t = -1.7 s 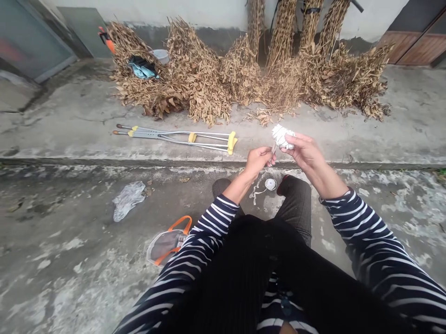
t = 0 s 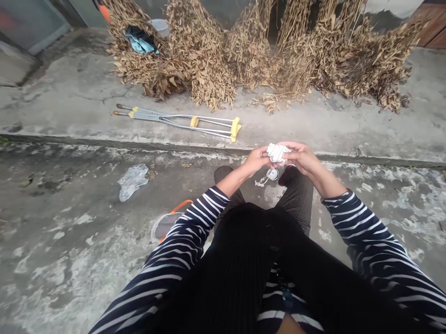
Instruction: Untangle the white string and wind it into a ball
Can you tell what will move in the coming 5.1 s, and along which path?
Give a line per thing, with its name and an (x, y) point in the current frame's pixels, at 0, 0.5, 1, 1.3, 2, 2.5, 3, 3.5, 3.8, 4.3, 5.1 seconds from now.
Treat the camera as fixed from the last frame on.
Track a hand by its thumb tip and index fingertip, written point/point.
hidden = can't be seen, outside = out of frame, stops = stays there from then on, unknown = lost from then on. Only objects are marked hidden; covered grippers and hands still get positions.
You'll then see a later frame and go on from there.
white string ball: (277, 153) (283, 145) (285, 131) (284, 136) (274, 133) (289, 108) (285, 125) (290, 126) (286, 130) (282, 128) (295, 118)
left hand: (276, 161)/(278, 153) (278, 158)/(276, 165) (276, 160)/(276, 164) (272, 167)/(269, 172) unknown
right hand: (278, 155)/(277, 146) (280, 149)/(283, 139) (277, 137)/(286, 130) (278, 140)/(285, 133) (275, 136)/(275, 124) (286, 115)/(289, 105) (287, 126)/(287, 123) (294, 127)/(291, 124) (287, 131)/(286, 127) (277, 136)/(282, 126) (291, 123)/(299, 113)

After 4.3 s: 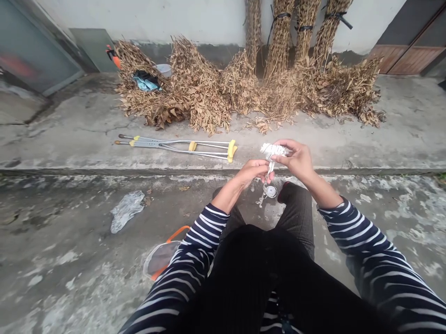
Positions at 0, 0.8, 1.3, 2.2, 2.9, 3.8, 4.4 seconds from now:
white string ball: (274, 150) (284, 140) (277, 146) (282, 143) (270, 176) (276, 163) (284, 151)
left hand: (275, 168)/(272, 175) (271, 167)/(273, 168) (273, 154)/(275, 156) (271, 173)/(274, 173) (261, 158)/(260, 161) (274, 172)/(272, 176) (265, 178)/(267, 178)
right hand: (269, 158)/(273, 149) (280, 146)/(287, 137) (269, 151)/(279, 143) (278, 148)/(283, 140) (270, 181)/(270, 174) (277, 168)/(275, 157) (278, 156)/(283, 147)

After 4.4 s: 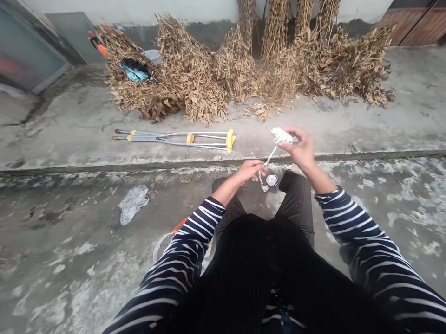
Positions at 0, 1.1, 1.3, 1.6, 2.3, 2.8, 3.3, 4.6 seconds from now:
white string ball: (282, 137) (284, 125) (283, 128) (278, 132) (278, 134) (275, 145) (267, 168) (276, 167)
left hand: (264, 167)/(266, 166) (272, 158)/(274, 162) (274, 148)/(275, 144) (278, 144)/(276, 132) (275, 153)/(275, 153) (267, 166)/(266, 169) (262, 161)/(259, 161) (263, 151)/(256, 159)
right hand: (275, 143)/(281, 133) (277, 135)/(281, 122) (275, 136)/(281, 123) (273, 139)/(278, 127) (274, 141)/(279, 130) (277, 149)/(272, 142) (274, 172)/(263, 160) (281, 171)/(270, 157)

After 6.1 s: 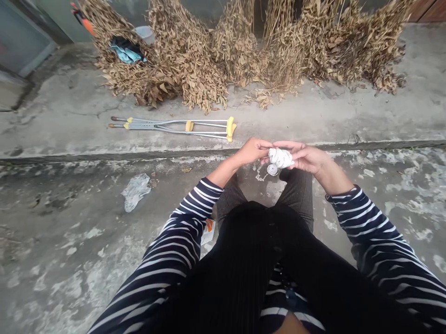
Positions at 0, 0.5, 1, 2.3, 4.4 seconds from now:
white string ball: (281, 158) (277, 153) (278, 162) (284, 146) outside
left hand: (276, 152)/(276, 154) (274, 144)/(273, 147) (269, 149)/(264, 154) (277, 144)/(275, 147) outside/(281, 17)
right hand: (286, 159)/(275, 146) (279, 158)/(277, 148) (276, 163)/(279, 154) (288, 149)/(285, 136) unknown

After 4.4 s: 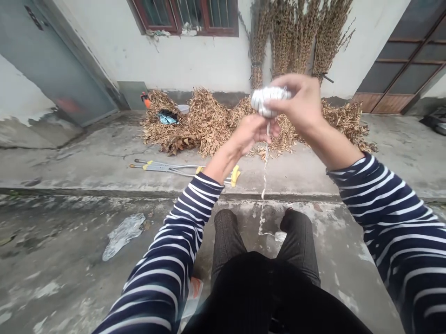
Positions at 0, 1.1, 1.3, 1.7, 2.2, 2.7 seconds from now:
white string ball: (270, 100) (292, 141) (301, 130) (322, 102) (327, 127) (291, 191)
left hand: (274, 116)/(274, 123) (269, 183)/(266, 188) (267, 182)/(262, 186) (256, 181)/(254, 183) (248, 153)/(249, 156) (248, 139)/(253, 140)

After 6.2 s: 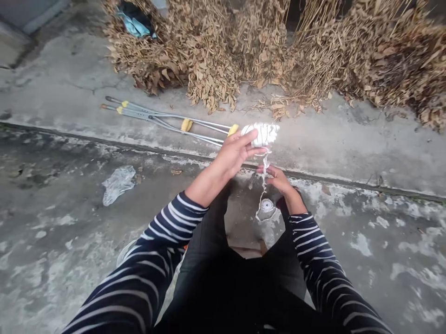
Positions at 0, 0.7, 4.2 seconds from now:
white string ball: (260, 135) (219, 51) hidden
left hand: (261, 126)/(261, 123) (205, 45)/(220, 48) unknown
right hand: (265, 182)/(259, 167) (266, 230)/(264, 217) unknown

